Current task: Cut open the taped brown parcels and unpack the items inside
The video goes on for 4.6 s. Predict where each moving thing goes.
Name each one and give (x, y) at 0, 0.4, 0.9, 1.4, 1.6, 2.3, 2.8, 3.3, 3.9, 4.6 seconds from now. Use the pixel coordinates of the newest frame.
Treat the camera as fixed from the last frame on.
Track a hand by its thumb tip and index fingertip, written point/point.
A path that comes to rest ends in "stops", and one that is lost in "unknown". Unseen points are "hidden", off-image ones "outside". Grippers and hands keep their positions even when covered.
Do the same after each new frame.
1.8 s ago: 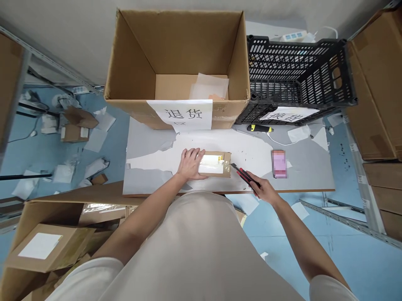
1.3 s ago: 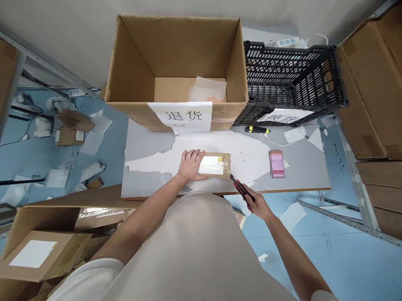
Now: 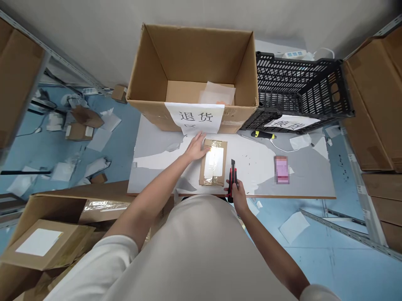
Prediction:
red and black utility knife: (232, 178) (240, 174) (244, 163) (243, 171) (244, 173) (255, 182) (244, 167) (239, 168) (244, 173) (231, 160)
left hand: (209, 150)/(206, 136) (201, 155)/(195, 150) (202, 167)/(198, 149) (211, 177)/(209, 152) (212, 177)/(209, 151) (212, 178)/(209, 151) (193, 171)/(193, 168) (189, 171)/(192, 168) (192, 180)/(193, 176) (200, 183)/(206, 176)
right hand: (233, 182)/(232, 180) (242, 174)/(241, 174) (245, 166)/(244, 162) (247, 178)/(244, 167) (250, 179)/(244, 169) (253, 187)/(252, 181) (241, 170)/(241, 169) (238, 171)/(238, 169) (243, 176)/(242, 174) (230, 168)/(231, 160)

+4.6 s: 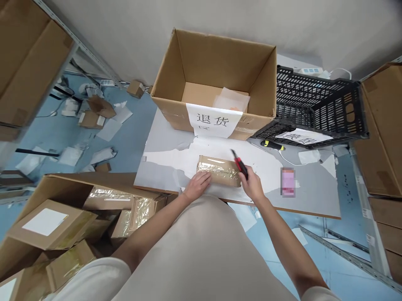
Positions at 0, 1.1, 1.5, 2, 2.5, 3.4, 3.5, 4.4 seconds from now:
small taped brown parcel: (219, 171) (220, 169) (220, 171) (223, 171) (224, 162) (222, 165) (222, 165) (219, 167)
red and black utility knife: (241, 166) (260, 180) (264, 182) (261, 192) (262, 185) (243, 177) (242, 183) (255, 175)
left hand: (208, 184)/(213, 179) (206, 180)/(213, 176) (213, 183)/(215, 170) (215, 183)/(216, 157) (222, 176)/(212, 153) (219, 161)/(214, 145) (222, 155)/(219, 139) (211, 173)/(212, 162)
right hand: (239, 174)/(240, 166) (281, 190)/(258, 178) (263, 192)/(262, 179) (254, 197)/(249, 185) (258, 192)/(255, 188) (238, 182)/(237, 181) (237, 187)/(235, 186) (251, 180)/(251, 173)

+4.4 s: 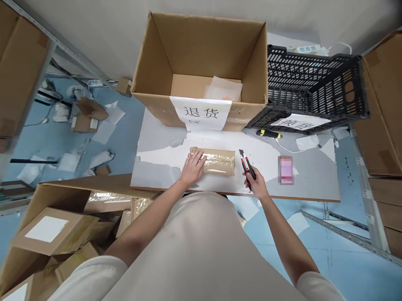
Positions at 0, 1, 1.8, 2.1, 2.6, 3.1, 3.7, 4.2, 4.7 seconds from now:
red and black utility knife: (247, 168) (247, 183) (249, 167) (249, 166) (246, 190) stops
left hand: (205, 168)/(205, 157) (212, 174)/(207, 150) (196, 167)/(185, 152) (195, 168)/(190, 154) (201, 175)/(209, 172) (202, 177)/(209, 169) (186, 174)/(196, 154) (205, 172)/(203, 163) (194, 178)/(188, 153)
right hand: (247, 172)/(247, 165) (250, 190)/(246, 178) (248, 177)/(253, 169) (242, 168)/(247, 157) (213, 163)/(211, 150) (216, 146)/(219, 143) (219, 177)/(214, 176) (220, 168)/(219, 160) (233, 176)/(234, 157)

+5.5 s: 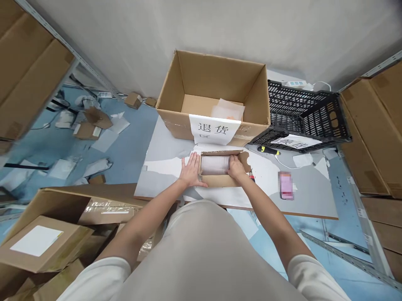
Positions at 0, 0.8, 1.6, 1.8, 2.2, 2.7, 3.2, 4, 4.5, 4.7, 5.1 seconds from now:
small taped brown parcel: (220, 168) (206, 153) (204, 154) stops
white foam wrapping sheet: (215, 165) (237, 163) (215, 173) (220, 160) (178, 161) (172, 161) (177, 164) stops
pink illustrated book: hidden (233, 162) (215, 177) (215, 173) (218, 173) (235, 158) (222, 170) (244, 180) (226, 157) (228, 160) (229, 161)
left hand: (207, 184)/(198, 155) (207, 170)/(198, 144) (207, 168)/(205, 157) (205, 158)/(205, 158) (157, 141)/(160, 148) (160, 163)/(157, 162) (202, 182)/(205, 179) (223, 186)/(229, 186) (201, 182)/(211, 175) (205, 179)/(208, 176) (206, 179)/(210, 178)
right hand: (227, 170)/(230, 156) (259, 163)/(254, 162) (273, 172)/(272, 157) (234, 173)/(234, 175) (243, 169)/(237, 169) (230, 132)/(235, 139) (239, 146)/(231, 140) (255, 154)/(243, 138) (254, 142)/(252, 143) (255, 141)/(252, 143) (256, 139)/(250, 139)

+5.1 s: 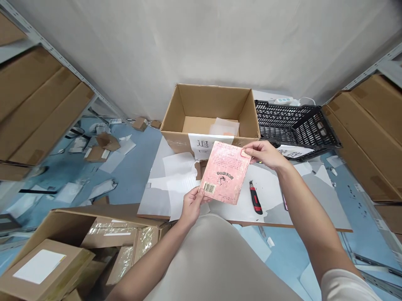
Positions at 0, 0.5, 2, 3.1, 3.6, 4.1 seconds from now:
small taped brown parcel: (201, 169) (201, 169) hidden (224, 182) (305, 282) (293, 297)
pink illustrated book: (225, 172) (222, 180) (223, 132) (223, 132) hidden hidden
left hand: (205, 190)/(209, 190) (216, 199)/(220, 200) unknown
right hand: (245, 151)/(241, 151) (235, 155)/(228, 150) (258, 158)/(258, 154) (239, 191)/(240, 190) outside outside

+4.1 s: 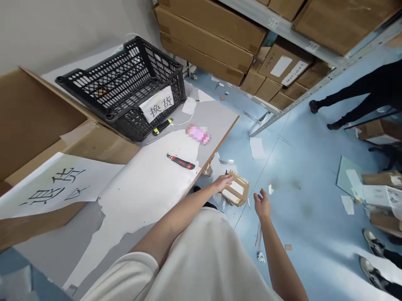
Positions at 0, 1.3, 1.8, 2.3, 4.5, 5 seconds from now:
brown parcel with white labels: hidden outside outside outside (74, 269) (74, 269)
right hand: (256, 194)/(261, 190) outside outside outside outside unknown

